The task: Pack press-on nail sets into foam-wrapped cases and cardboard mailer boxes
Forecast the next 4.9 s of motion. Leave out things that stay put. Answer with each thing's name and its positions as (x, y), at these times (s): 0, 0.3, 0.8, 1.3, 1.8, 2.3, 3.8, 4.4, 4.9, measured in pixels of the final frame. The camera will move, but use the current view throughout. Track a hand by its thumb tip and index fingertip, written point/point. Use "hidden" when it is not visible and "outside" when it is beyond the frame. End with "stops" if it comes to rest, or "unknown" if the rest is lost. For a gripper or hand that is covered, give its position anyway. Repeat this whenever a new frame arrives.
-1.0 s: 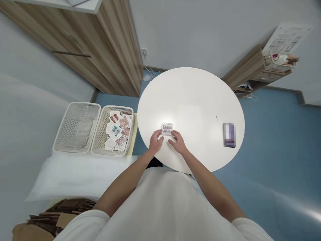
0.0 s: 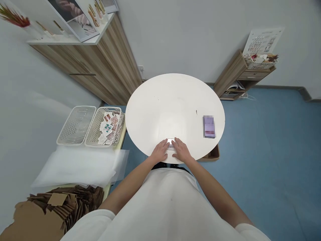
clear plastic press-on nail case: (171, 143) (170, 145) (168, 147) (170, 150) (170, 148) (170, 141) (165, 149) (162, 140) (164, 139)
white foam wrapping sheet: (170, 129) (170, 129) (173, 131) (174, 134) (173, 135) (171, 135) (168, 137) (165, 134) (166, 135)
left hand: (166, 154)/(170, 143) (166, 153)/(171, 144) (164, 152)/(170, 145) (162, 152)/(168, 148) (164, 149)/(168, 146) (165, 138)/(166, 142) (163, 154)/(165, 147) (153, 141)/(153, 143) (151, 140)/(151, 137)
right hand: (174, 155)/(171, 142) (174, 152)/(170, 143) (172, 152)/(169, 144) (175, 156)/(172, 147) (176, 150)/(174, 147) (176, 138)/(173, 139) (169, 153)/(164, 146) (168, 141)/(170, 141) (174, 139)/(175, 135)

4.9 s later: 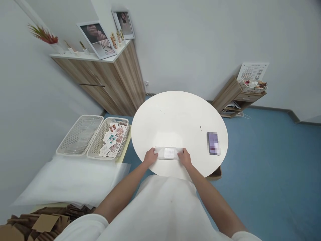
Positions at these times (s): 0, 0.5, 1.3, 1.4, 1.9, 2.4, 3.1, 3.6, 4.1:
white foam wrapping sheet: (168, 149) (170, 148) (170, 153) (170, 153) (165, 156) (163, 160) (168, 154) (168, 155) (171, 159)
left hand: (157, 154)/(156, 151) (165, 160)/(169, 152) (168, 170)/(175, 160) (167, 170)/(175, 161) (159, 166)/(152, 156) (155, 164)/(153, 165) (168, 166)/(167, 171) (167, 169)/(169, 162) (168, 169)/(170, 164)
right hand: (180, 154)/(180, 150) (177, 154)/(179, 151) (177, 161)/(176, 156) (178, 161)/(176, 156) (170, 167)/(172, 155) (167, 171)/(168, 158) (169, 167)/(168, 158) (171, 168)/(170, 157) (171, 178)/(168, 167)

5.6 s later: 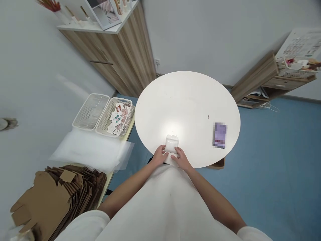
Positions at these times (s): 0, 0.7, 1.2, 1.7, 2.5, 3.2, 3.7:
white foam wrapping sheet: (172, 144) (146, 119) (146, 117) stops
brown cardboard mailer box: (43, 201) (43, 201) (43, 201) (43, 201) (43, 201) (38, 211) (31, 214)
left hand: (167, 153)/(166, 147) (144, 129)/(143, 123) (142, 128)/(142, 120) (141, 133)/(139, 124) (121, 166)/(122, 159) (65, 223)/(58, 216) (50, 224)/(60, 223)
right hand: (172, 156)/(174, 147) (145, 127)/(150, 121) unknown

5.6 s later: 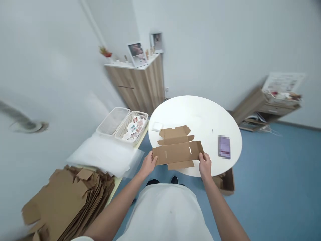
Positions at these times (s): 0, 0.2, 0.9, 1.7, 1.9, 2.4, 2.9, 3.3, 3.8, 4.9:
brown cardboard mailer box: (177, 149) (184, 154) (184, 145) (184, 144) (184, 144) (186, 144) (183, 150) (181, 151) stops
left hand: (156, 157)/(157, 153) (166, 153)/(167, 151) (170, 152)/(169, 144) (174, 157)/(180, 154) (175, 154)/(180, 149) (176, 153)/(182, 140) (173, 162)/(181, 148) (167, 155)/(165, 142) (163, 149)/(167, 147) (165, 151)/(169, 146)
right hand: (201, 154)/(199, 151) (206, 167)/(201, 165) (193, 161)/(202, 155) (199, 139)/(201, 138) (198, 138)/(199, 138) (198, 142)/(197, 142) (180, 164)/(188, 147) unknown

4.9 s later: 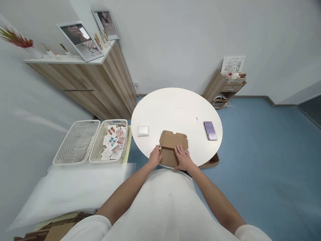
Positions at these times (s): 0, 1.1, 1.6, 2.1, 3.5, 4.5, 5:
brown cardboard mailer box: (172, 149) (172, 149) (172, 149) (173, 149) (177, 140) (181, 135) (184, 133)
left hand: (159, 155)/(161, 148) (167, 167)/(163, 145) (169, 169)/(163, 146) (169, 169)/(164, 147) (175, 154)/(168, 142) (178, 154)/(169, 142) (169, 148)/(162, 141)

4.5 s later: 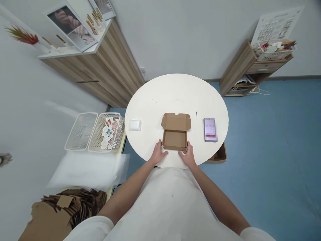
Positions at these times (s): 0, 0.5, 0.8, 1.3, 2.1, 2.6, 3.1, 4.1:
white foam wrapping sheet: (135, 125) (135, 125) (135, 125) (135, 126) (160, 130) (175, 138) stops
left hand: (167, 152)/(159, 139) (157, 147)/(151, 137) (131, 133)/(127, 128) (133, 131)/(133, 124) (156, 136)/(156, 129) (171, 147)/(172, 138) (170, 142)/(171, 133) (154, 131)/(164, 130)
right hand: (179, 152)/(188, 141) (169, 152)/(176, 142) (145, 140)/(148, 135) (135, 130)/(140, 125) (164, 139)/(166, 131) (175, 147)/(176, 139) (180, 140)/(182, 132) (197, 130)/(186, 130)

